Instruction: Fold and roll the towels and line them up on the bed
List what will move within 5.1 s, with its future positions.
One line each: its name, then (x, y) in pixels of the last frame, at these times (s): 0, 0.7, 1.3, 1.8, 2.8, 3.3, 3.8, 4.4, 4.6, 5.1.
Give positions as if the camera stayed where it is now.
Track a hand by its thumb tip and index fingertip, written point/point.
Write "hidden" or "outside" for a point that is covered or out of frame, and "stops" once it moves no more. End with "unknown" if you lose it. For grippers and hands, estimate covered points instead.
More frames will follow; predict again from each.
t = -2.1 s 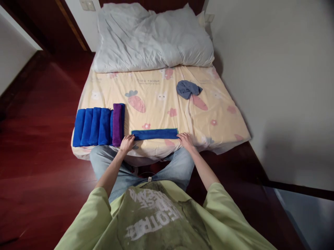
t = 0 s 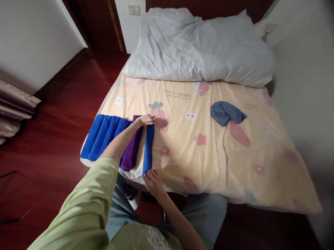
blue towel with green trim: (148, 148) (144, 142) (145, 131) (143, 142) (143, 140) stops
gray-blue towel with white lettering: (226, 113) (226, 113) (226, 113) (226, 113) (226, 113) (237, 114) (260, 116) outside outside outside
left hand: (152, 122)/(154, 124) (149, 119)/(151, 120) (153, 138)/(150, 130) (149, 125)/(150, 118) (175, 155)/(178, 148) (177, 157)/(179, 150) (170, 192)/(172, 179) (160, 221)/(167, 212) (143, 225)/(147, 212) outside
right hand: (145, 178)/(142, 180) (134, 169)/(136, 171) (136, 168)/(134, 167) (136, 167)/(137, 169) (222, 125)/(221, 122) unknown

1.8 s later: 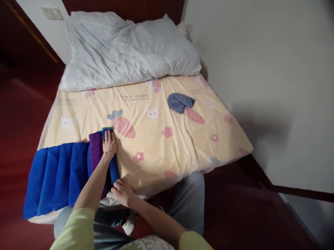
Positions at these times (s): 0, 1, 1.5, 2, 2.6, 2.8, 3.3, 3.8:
gray-blue towel with white lettering: (180, 102) (180, 102) (185, 102) (194, 102) outside outside outside outside
left hand: (114, 140)/(112, 132) (151, 158)/(152, 150) (153, 160)/(152, 152) (152, 200)/(151, 186) outside/(131, 239) outside unknown
right hand: (113, 192)/(115, 193) (180, 115)/(179, 113) unknown

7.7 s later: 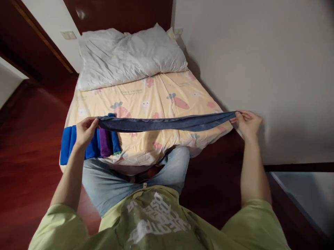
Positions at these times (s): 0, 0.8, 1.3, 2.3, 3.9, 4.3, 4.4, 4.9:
gray-blue towel with white lettering: (166, 124) (157, 131) (156, 130) (157, 128) stops
left hand: (99, 120)/(99, 120) (116, 118)/(116, 120) (122, 116)/(121, 116) (142, 118)/(137, 115) (125, 142)/(122, 141) (123, 147)/(122, 144) (123, 148)/(122, 145) (144, 137)/(140, 132)
right hand: (235, 114)/(234, 112) (192, 106)/(192, 106) unknown

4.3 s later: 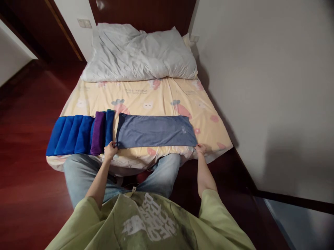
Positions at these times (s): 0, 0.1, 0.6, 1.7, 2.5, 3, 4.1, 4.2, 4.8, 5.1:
left hand: (116, 147)/(115, 144) (116, 148)/(115, 145) (139, 141)/(136, 134) (132, 120)/(125, 115) (124, 143)/(118, 136) (130, 150)/(126, 143) (129, 117)/(123, 113) (128, 117)/(123, 113) (158, 119)/(157, 120) (158, 119)/(159, 118)
right hand: (196, 143)/(195, 144) (196, 144)/(196, 145) (162, 138)/(163, 132) (180, 119)/(185, 117) (188, 137)/(191, 134) (184, 142)/(188, 139) (182, 119)/(187, 116) (179, 122)/(183, 119) (156, 149)/(157, 147) (156, 146)/(156, 146)

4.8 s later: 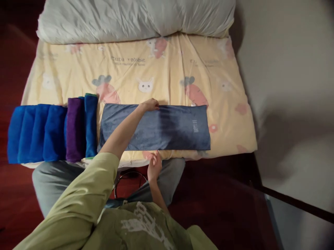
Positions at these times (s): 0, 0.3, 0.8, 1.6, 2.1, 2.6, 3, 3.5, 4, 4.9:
gray-blue towel with white lettering: (156, 128) (156, 127) (155, 127) (149, 128) (90, 100) (63, 132) (55, 130) (113, 130) (114, 148) (127, 116)
left hand: (158, 109)/(158, 109) (159, 108)/(161, 107) (158, 106)/(159, 105) (132, 60)/(129, 59) unknown
right hand: (153, 155)/(155, 150) (153, 151)/(154, 148) (153, 149)/(153, 147) (195, 163)/(195, 150) unknown

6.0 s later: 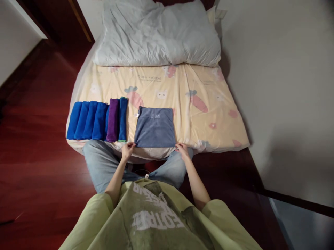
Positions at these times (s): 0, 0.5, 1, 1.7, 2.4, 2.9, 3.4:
left hand: (135, 144)/(134, 144) (134, 149)/(134, 149) (141, 119)/(139, 118) (139, 110)/(139, 110) (141, 113)/(139, 114) (140, 112)/(139, 111) (145, 112)/(142, 113)
right hand: (176, 144)/(176, 145) (178, 146)/(179, 148) (175, 121)/(175, 122) (169, 110)/(170, 112) (172, 111)/(173, 115) (172, 113)/(172, 114) (169, 110)/(172, 112)

